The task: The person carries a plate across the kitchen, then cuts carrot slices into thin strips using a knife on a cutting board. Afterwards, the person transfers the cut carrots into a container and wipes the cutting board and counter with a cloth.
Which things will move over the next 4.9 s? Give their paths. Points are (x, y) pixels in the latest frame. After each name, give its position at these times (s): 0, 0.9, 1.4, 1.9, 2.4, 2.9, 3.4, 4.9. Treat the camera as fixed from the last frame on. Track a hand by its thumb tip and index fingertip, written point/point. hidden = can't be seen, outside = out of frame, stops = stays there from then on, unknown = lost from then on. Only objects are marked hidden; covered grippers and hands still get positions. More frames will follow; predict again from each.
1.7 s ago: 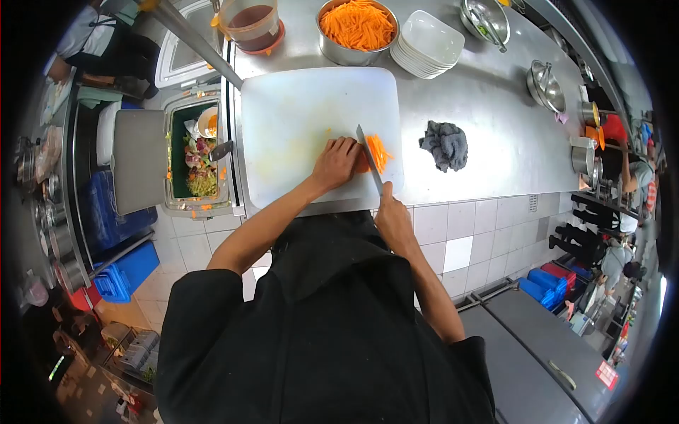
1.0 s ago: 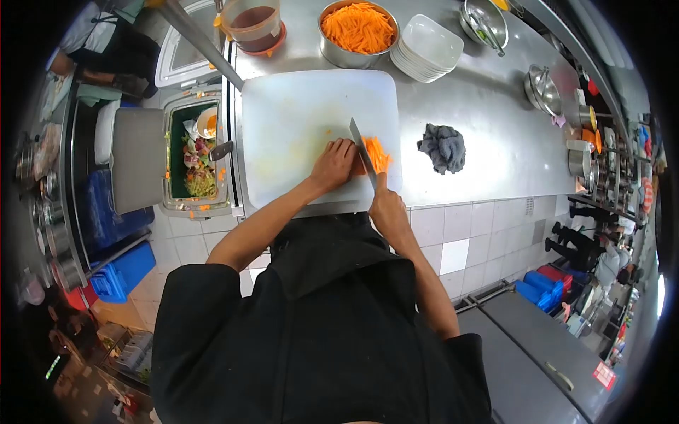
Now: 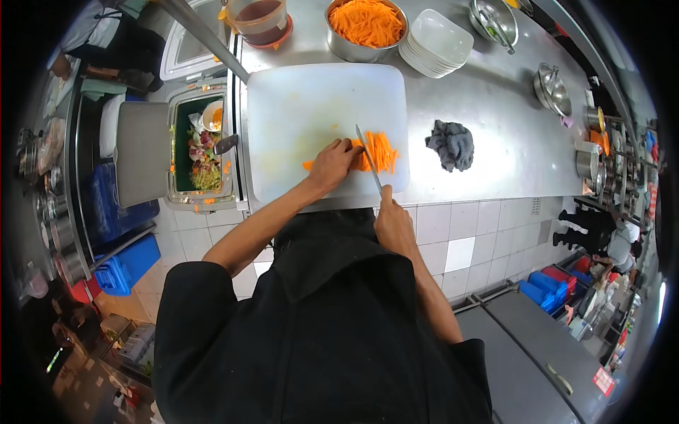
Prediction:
steel cleaver: (369, 159) (362, 143) (357, 143) (353, 145) (352, 154) (351, 157) (347, 157) (336, 159)
left hand: (348, 157)/(357, 148) (347, 157)/(358, 146) (347, 158)/(354, 146) (340, 159)/(349, 150) (337, 159)/(346, 147) (333, 159)/(341, 147) (331, 160)/(340, 149) (317, 158)/(326, 151)
right hand: (384, 208)/(386, 194) (378, 197)/(379, 179) (375, 190)/(375, 172) (369, 190)/(370, 172) (369, 197)/(372, 182) (365, 202)/(367, 187) (360, 202)/(362, 188) (347, 205)/(351, 189)

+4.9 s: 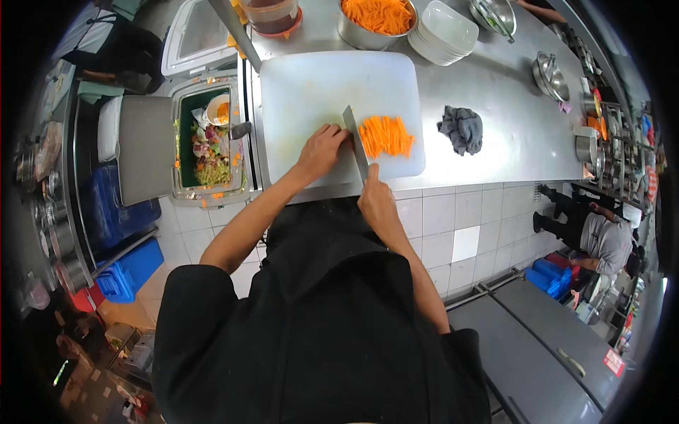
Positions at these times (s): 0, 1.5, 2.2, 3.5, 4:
steel cleaver: (356, 142) (355, 144) (351, 149) (364, 152) (394, 156)
bunch of cut carrot: (384, 137) (382, 137) (382, 137) (395, 137) (362, 140)
left hand: (336, 142)/(346, 135) (331, 158)/(338, 152) (330, 142)/(335, 139) (333, 96)/(387, 120) (346, 102)/(371, 121)
right hand: (369, 187)/(373, 172) (364, 180)/(373, 171) (363, 188)/(368, 181) (372, 174)/(375, 166) (396, 178)/(400, 176)

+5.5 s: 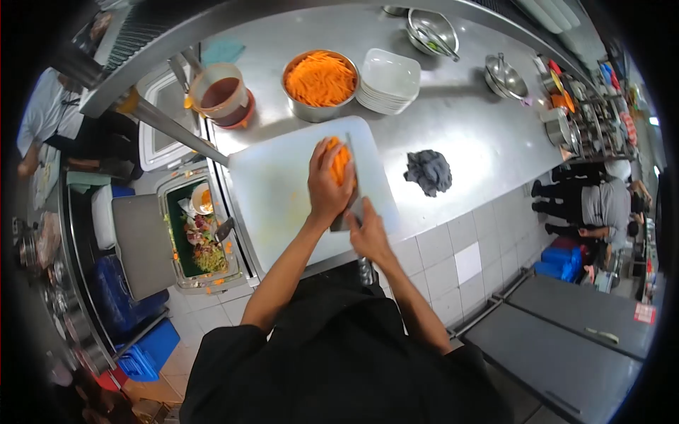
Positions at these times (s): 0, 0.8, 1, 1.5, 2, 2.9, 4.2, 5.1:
steel cleaver: (349, 191) (370, 96) (381, 110) (384, 183) (384, 180) (374, 187) (353, 111) (366, 178)
bunch of cut carrot: (338, 161) (319, 74) hidden hidden hidden hidden hidden hidden
left hand: (349, 160)/(340, 143) (339, 65)/(326, 50) (346, 67)/(333, 49) (329, 51)/(325, 38) (317, 79)/(312, 67) (284, 148)/(280, 137) (373, 102)/(363, 71) (341, 73)/(342, 62)
right hand: (347, 209)/(357, 203) (374, 116)/(379, 112) (385, 135)/(390, 134) (386, 205)/(398, 196) (379, 204)/(391, 191) (380, 205)/(384, 206) (357, 128)/(361, 125) (368, 203)/(371, 202)

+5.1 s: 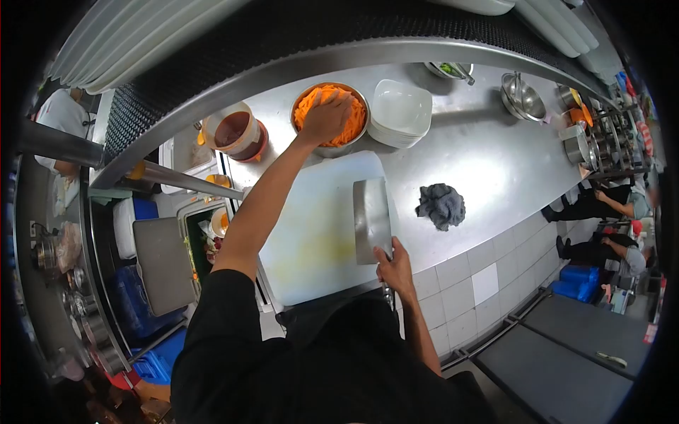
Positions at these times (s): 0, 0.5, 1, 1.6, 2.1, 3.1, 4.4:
steel cleaver: (372, 223) (307, 253) (227, 250) (221, 214) (218, 209) (212, 199) (212, 199)
dark grey cloth: (440, 206) (440, 206) (440, 206) (440, 206) (446, 204) (327, 176) (259, 241)
left hand: (350, 109)/(351, 95) (286, 146)/(292, 133) (182, 333)/(184, 327) (155, 328)/(155, 316) (294, 234)/(306, 225) (260, 290)/(243, 282) (182, 277)/(179, 272)
right hand: (376, 244)/(380, 242) (335, 269)/(333, 254) (242, 254)/(243, 240) (222, 223)/(220, 222) (420, 200)/(436, 181) (307, 186)/(303, 168) (247, 267)/(244, 262)

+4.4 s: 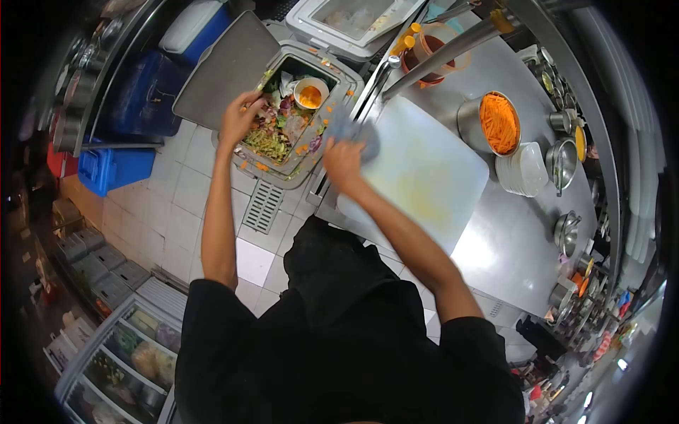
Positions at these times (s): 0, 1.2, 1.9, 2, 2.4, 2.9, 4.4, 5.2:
metal pot of carrot strips: (492, 124) (492, 124) (492, 124) (492, 124) (492, 124) (492, 124) (473, 142) (506, 244)
dark grey cloth: (354, 138) (514, 240) (472, 316) (494, 306) (491, 260) (483, 245) (538, 265) (538, 265)
left hand: (260, 98)/(257, 90) (331, 196)/(332, 187) (310, 268)/(306, 263) (330, 262)/(326, 256) (330, 226)/(327, 219) (477, 229)/(481, 224) (450, 145)/(446, 145) (497, 247)/(492, 240)
right hand: (333, 149)/(334, 142) (517, 249)/(520, 240) (470, 316)/(468, 310) (487, 311)/(487, 302) (482, 254)/(487, 245) (463, 231)/(472, 216) (501, 227)/(502, 218) (521, 249)/(517, 254)

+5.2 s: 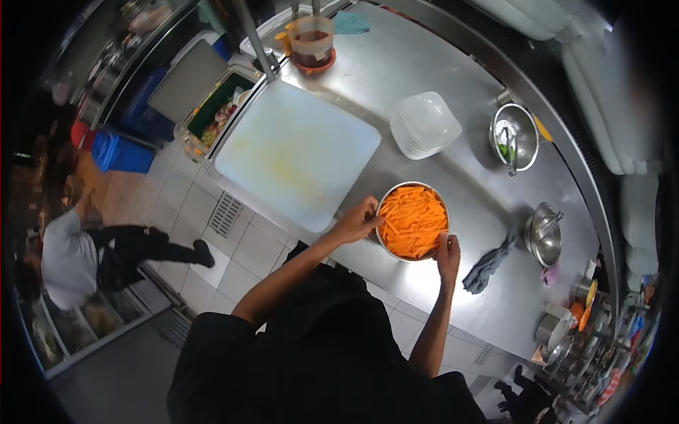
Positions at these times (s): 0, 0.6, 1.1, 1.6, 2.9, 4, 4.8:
dark grey cloth: (486, 266) (479, 266) (468, 162) (277, 71) (358, 70) (377, 120) (419, 127)
left hand: (382, 215)/(375, 207) (305, 186)/(308, 177) (309, 141)/(308, 136) (210, 201)/(210, 200) (220, 209)/(218, 206) (388, 135)/(380, 129) (412, 137)/(393, 116)
right hand: (442, 232)/(440, 242) (479, 252)/(492, 249) (471, 150)/(475, 141) (288, 62)/(280, 57) (372, 64)/(367, 59) (381, 114)/(380, 115) (454, 126)/(445, 124)

